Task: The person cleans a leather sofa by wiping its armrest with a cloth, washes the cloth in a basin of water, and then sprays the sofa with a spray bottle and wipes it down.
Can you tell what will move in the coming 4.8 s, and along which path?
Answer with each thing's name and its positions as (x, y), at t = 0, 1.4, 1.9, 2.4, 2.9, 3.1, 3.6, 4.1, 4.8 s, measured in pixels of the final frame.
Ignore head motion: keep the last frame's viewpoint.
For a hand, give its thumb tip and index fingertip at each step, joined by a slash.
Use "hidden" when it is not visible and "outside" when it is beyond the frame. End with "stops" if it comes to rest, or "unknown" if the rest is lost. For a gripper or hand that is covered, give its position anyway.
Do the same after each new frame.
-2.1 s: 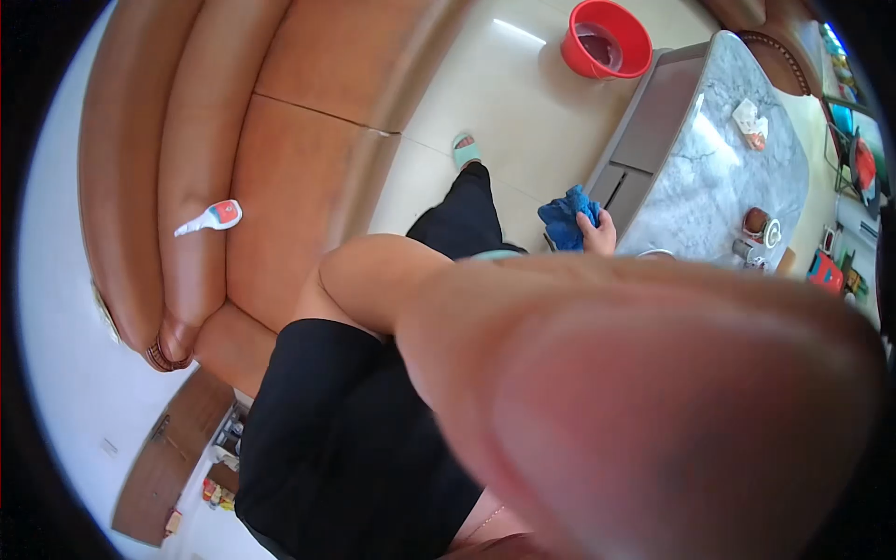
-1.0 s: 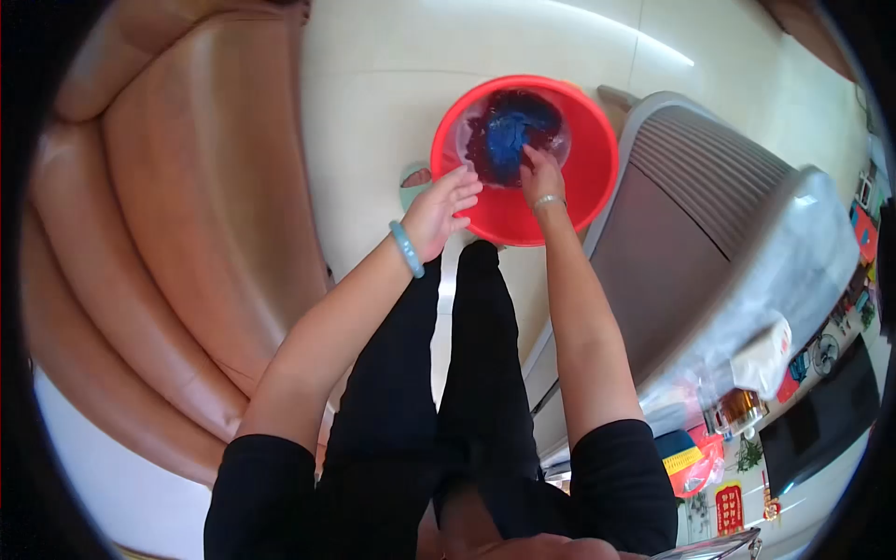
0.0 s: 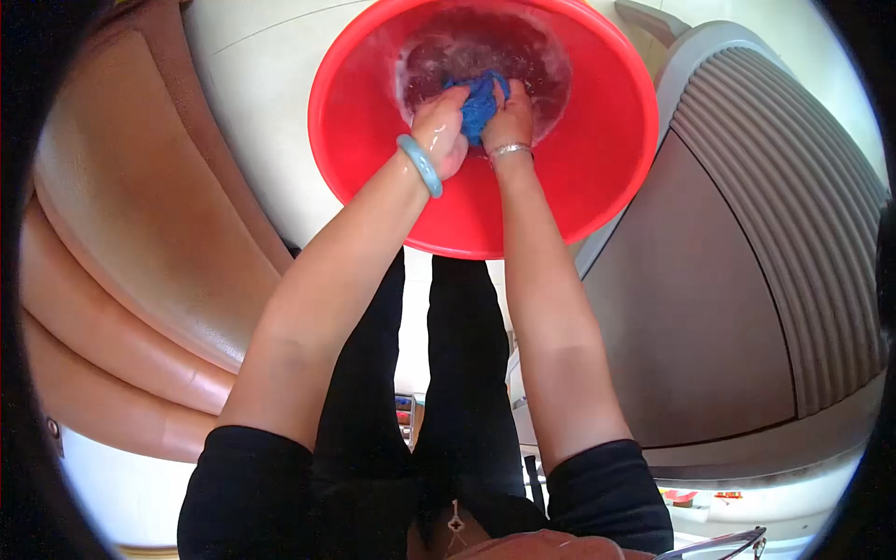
blue cloth: (480, 104) (481, 78) (512, 144) (482, 204) (512, 132) (504, 176) (516, 219) (502, 417) (232, 537)
left hand: (458, 81)/(477, 80) (436, 69)/(440, 75) (466, 113)/(496, 125) (524, 222)/(521, 223) (461, 174)/(468, 175) (503, 221)/(481, 184) (510, 284)/(494, 254) (503, 452)/(482, 395) (206, 492)/(206, 467)
right hand: (487, 84)/(492, 86) (495, 73)/(505, 76) (552, 115)/(559, 92) (504, 123)/(488, 123) (485, 110)/(491, 119) (480, 152)/(483, 151) (490, 200)/(504, 189) (516, 465)/(516, 366) outside

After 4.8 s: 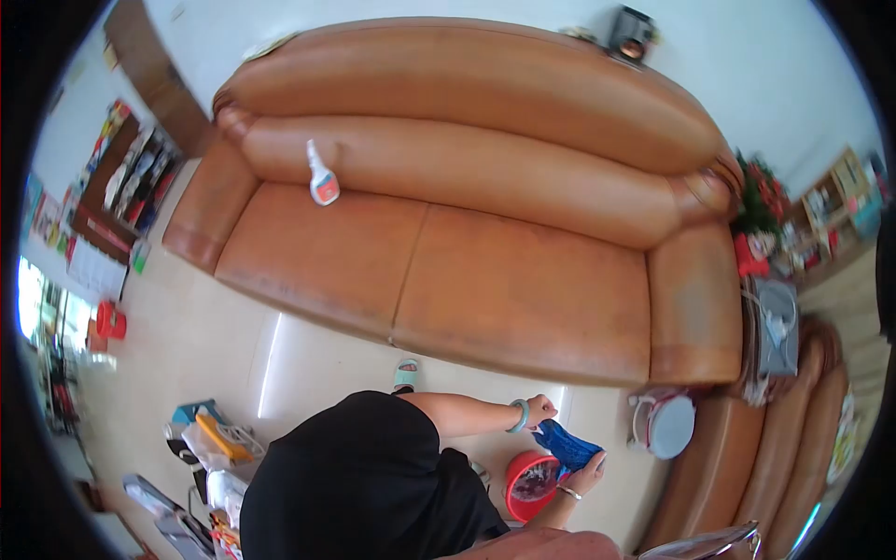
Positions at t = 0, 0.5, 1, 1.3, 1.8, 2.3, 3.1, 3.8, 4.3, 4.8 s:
blue cloth: (566, 445) (456, 284) (453, 224) (409, 204) (377, 226) (344, 152) (353, 159) (384, 101) (410, 48) (389, 53)
white spray bottle with red label: (322, 178) (322, 178) (322, 178) (323, 180) (326, 170) (315, 188) (325, 189) (324, 197) (315, 206) (318, 217)
left hand: (558, 414)/(551, 410) (440, 242)/(444, 244) (379, 214)/(375, 212) (336, 190)/(322, 190) (326, 167)/(320, 162) (319, 181)/(323, 173) (327, 180)/(329, 175) (328, 188)/(328, 184) (323, 199)/(322, 197) (328, 212)/(323, 207)
right hand: (606, 453)/(591, 448) (475, 301)/(486, 299) (489, 207)/(464, 206) (423, 192)/(411, 201) (391, 213)/(377, 217) (358, 141)/(345, 141) (374, 149)/(359, 143) (405, 88)/(393, 84) (398, 61)/(402, 50) (388, 63)/(381, 48)

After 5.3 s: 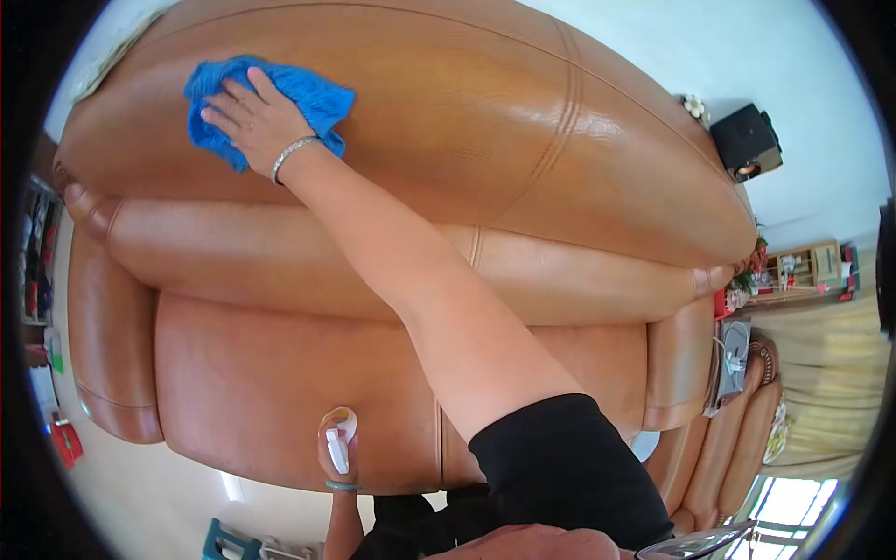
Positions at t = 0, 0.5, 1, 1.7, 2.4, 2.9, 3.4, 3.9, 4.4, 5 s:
blue cloth: (266, 106) (644, 159) (712, 201) (727, 234) (751, 243) (743, 238) (650, 245) (686, 270) (673, 276) (686, 265)
white spray bottle with red label: (339, 438) (353, 435) (579, 285) (624, 214) (599, 206) (578, 201) (579, 201) (590, 206) (602, 209) (629, 213)
left hand: (351, 438)/(336, 426) (358, 429)/(349, 421) (581, 269)/(577, 251) (639, 169)/(634, 164) (614, 156)/(612, 155) (603, 143)/(592, 140) (604, 144)/(596, 135) (616, 151)/(607, 144) (628, 150)/(618, 149) (643, 169)/(638, 164)
right hand: (243, 129)/(228, 101) (616, 142)/(634, 127) (700, 203)/(716, 186) (722, 233)/(733, 225) (753, 240)/(757, 238) (745, 236)/(752, 232) (651, 243)/(650, 241) (694, 265)/(693, 266) (676, 269)/(678, 272) (687, 252)/(686, 254)

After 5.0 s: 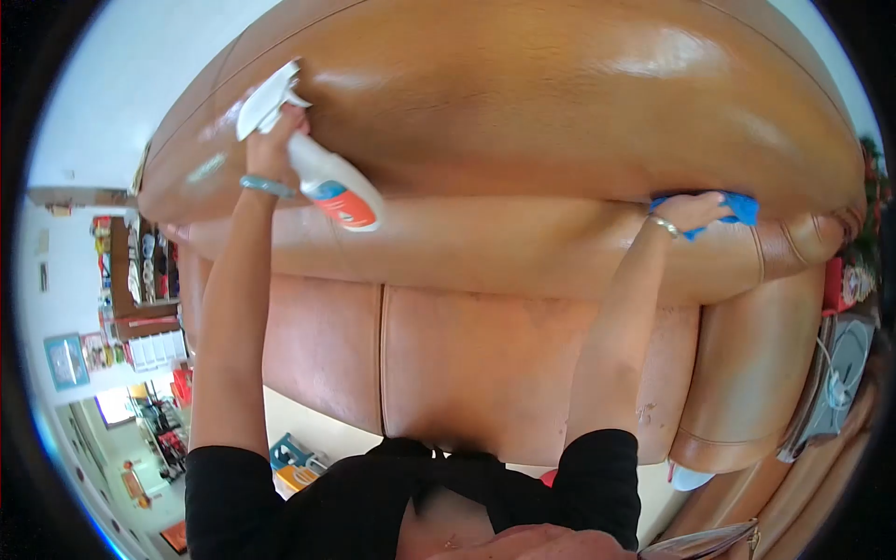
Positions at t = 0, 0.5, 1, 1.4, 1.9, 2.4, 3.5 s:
blue cloth: (707, 210) (577, 111) (228, 159) (287, 120) (284, 184) (301, 217) (747, 252)
white spray bottle with red label: (316, 168) (326, 166) (269, 296) (276, 344) (281, 345) (289, 338) (413, 343)
left hand: (299, 109)/(292, 109) (316, 112)/(318, 95) (271, 290)/(267, 285) (276, 340)/(275, 338) (282, 341)/(281, 340) (281, 330)/(283, 330) (402, 338)/(405, 341)
right hand: (698, 183)/(713, 188) (561, 122)/(572, 82) (221, 176)/(208, 151) (291, 139)/(284, 111) (278, 183)/(275, 173) (295, 238)/(301, 235) (730, 244)/(746, 230)

